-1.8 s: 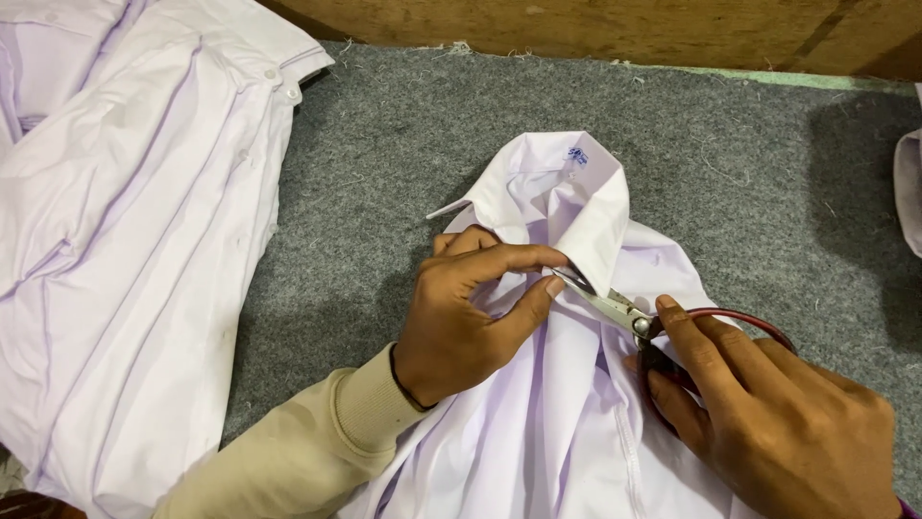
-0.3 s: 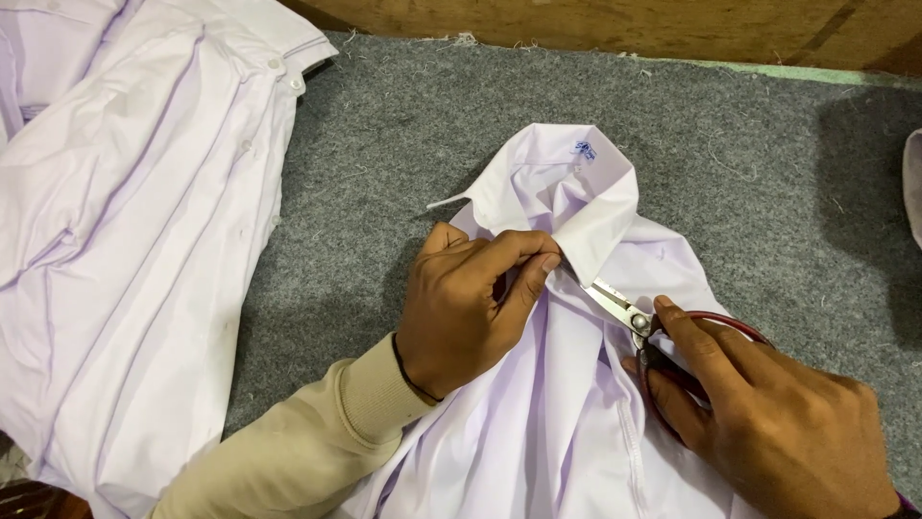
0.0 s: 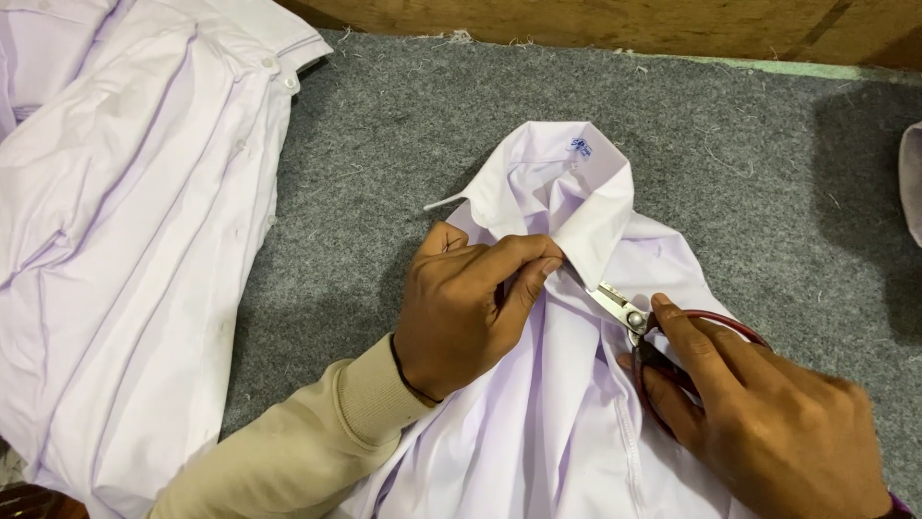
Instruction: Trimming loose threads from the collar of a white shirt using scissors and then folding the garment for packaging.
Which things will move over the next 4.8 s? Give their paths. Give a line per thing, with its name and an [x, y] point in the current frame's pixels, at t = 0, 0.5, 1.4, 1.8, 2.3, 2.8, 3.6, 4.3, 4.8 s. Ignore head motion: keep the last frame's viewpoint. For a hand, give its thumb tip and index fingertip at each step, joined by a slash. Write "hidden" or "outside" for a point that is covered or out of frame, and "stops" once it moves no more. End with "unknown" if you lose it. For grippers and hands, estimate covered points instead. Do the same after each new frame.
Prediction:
red-handled scissors: [643, 326] [637, 328] [639, 322] [640, 320] [653, 312] [660, 313] [680, 295] [650, 239] [629, 267]
left hand: [548, 262]/[551, 248] [549, 264]/[558, 255] [547, 258]/[548, 252] [552, 264]/[561, 254] [559, 277]/[565, 237] [558, 274]/[564, 235] [540, 258]/[550, 228] [542, 261]/[551, 224] [538, 256]/[547, 255]
right hand: [643, 357]/[663, 300] [637, 365]/[658, 307] [641, 359]/[655, 303] [644, 357]/[655, 299] [657, 349]/[665, 294] [660, 352]/[673, 293] [684, 330]/[697, 269] [670, 282]/[653, 215] [644, 308]/[626, 247]

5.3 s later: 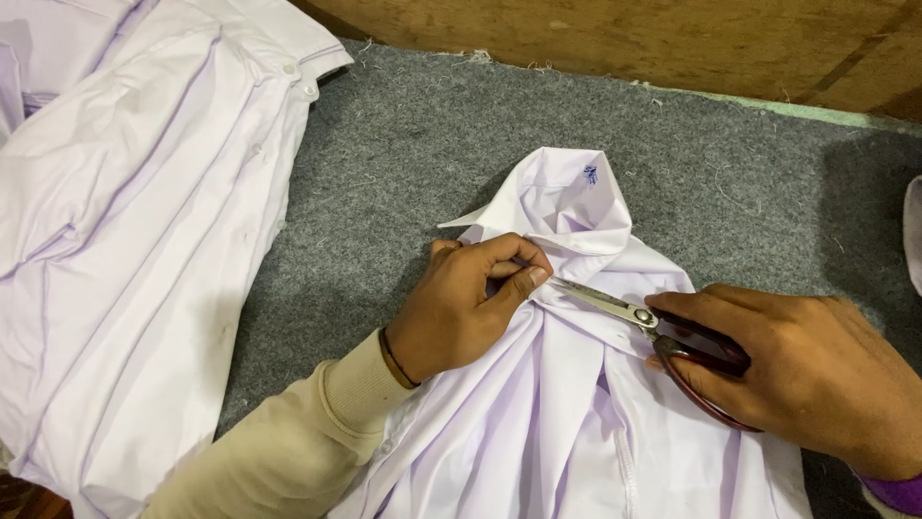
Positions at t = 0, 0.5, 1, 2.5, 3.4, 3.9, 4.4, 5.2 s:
red-handled scissors: [654, 323] [643, 319] [626, 321] [623, 310] [619, 312] [618, 312] [675, 348] [800, 219]
left hand: [545, 271]/[544, 281] [543, 268]/[544, 274] [541, 273]/[548, 279] [557, 279]/[556, 290] [556, 280]/[560, 292] [560, 282]/[554, 301] [416, 201]/[424, 204] [416, 172]/[417, 229]
right hand: [666, 365]/[655, 301] [656, 364]/[653, 298] [634, 362]/[640, 308] [626, 335]/[636, 292] [624, 336]/[632, 285] [622, 337]/[629, 286] [686, 370]/[667, 315] [791, 231]/[803, 199]

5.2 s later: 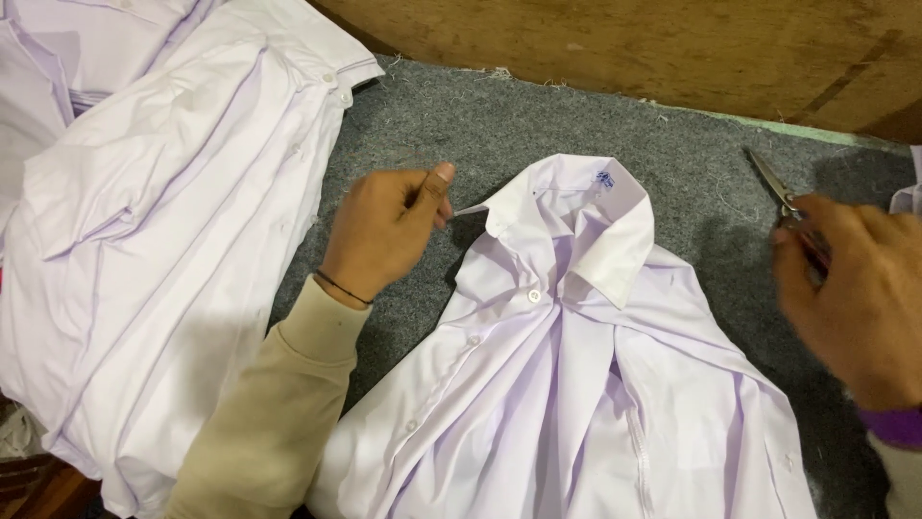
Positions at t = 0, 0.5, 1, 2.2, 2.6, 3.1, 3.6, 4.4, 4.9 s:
white collared shirt with blue label: [568, 381] [563, 388] [589, 347] [578, 355] [579, 357] [568, 358] [564, 363] [570, 361] [556, 359]
left hand: [450, 169]/[446, 222] [516, 234]/[496, 230] [388, 183]/[411, 150] [435, 174]/[437, 174] [433, 172]/[435, 167] [439, 185]/[448, 177] [439, 187]/[444, 181] [425, 175]/[435, 169] [408, 169]/[418, 156]
right hand: [787, 233]/[797, 204] [569, 289]/[596, 231] [853, 198]/[896, 140] [847, 199]/[855, 193] [861, 203]/[860, 195] [869, 214]/[827, 209] [845, 215]/[832, 206] [818, 221]/[820, 208] [833, 239]/[825, 211]

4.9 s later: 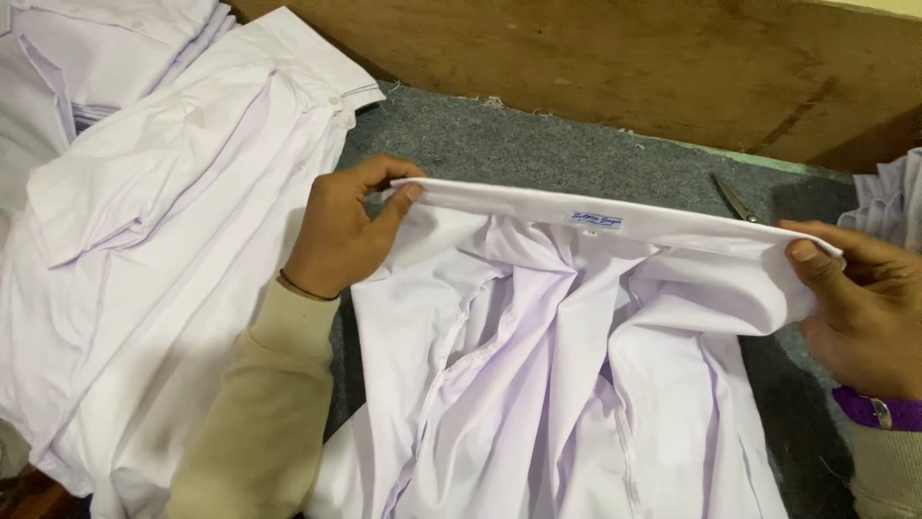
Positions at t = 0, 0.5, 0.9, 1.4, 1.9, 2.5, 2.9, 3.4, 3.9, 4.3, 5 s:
white collared shirt with blue label: [547, 368] [561, 386] [555, 396] [553, 376] [551, 371] [548, 374] [551, 367] [561, 354] [556, 347] [554, 354] [559, 354]
left hand: [416, 186]/[424, 176] [539, 251]/[549, 264] [559, 269]/[560, 293] [491, 204]/[493, 217] [451, 177]/[419, 189] [423, 175]/[403, 186] [421, 210]/[422, 190] [406, 200]/[411, 165] [424, 181]/[393, 173] [458, 209]/[446, 199] [467, 207]/[467, 193]
right hand: [789, 256]/[782, 232] [668, 313]/[677, 259] [611, 305]/[596, 298] [697, 250]/[702, 258] [740, 254]/[791, 246] [824, 230]/[772, 254] [754, 248]/[762, 236] [790, 229]/[812, 212] [784, 224]/[816, 232] [736, 244]/[744, 237] [718, 254]/[728, 242]

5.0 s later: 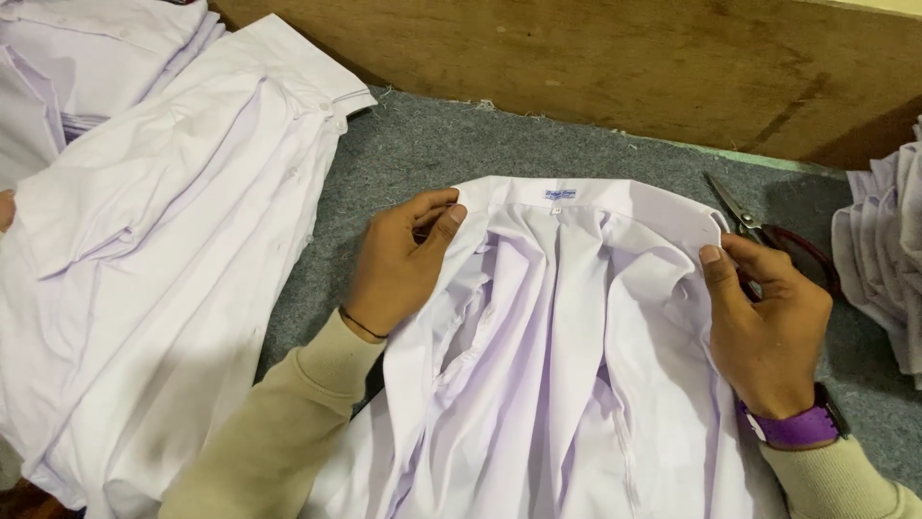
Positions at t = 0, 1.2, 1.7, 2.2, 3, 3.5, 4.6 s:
white collared shirt with blue label: [556, 356] [556, 379] [554, 376] stops
left hand: [460, 211]/[461, 197] [572, 267]/[568, 243] [565, 282]/[555, 265] [556, 285]/[554, 270] [552, 284]/[553, 268] [561, 286]/[560, 271] [567, 293]/[568, 282]
right hand: [713, 253]/[722, 240] [591, 281]/[596, 260] [583, 298]/[601, 279] [581, 303]/[588, 287] [586, 304]/[597, 290] stops

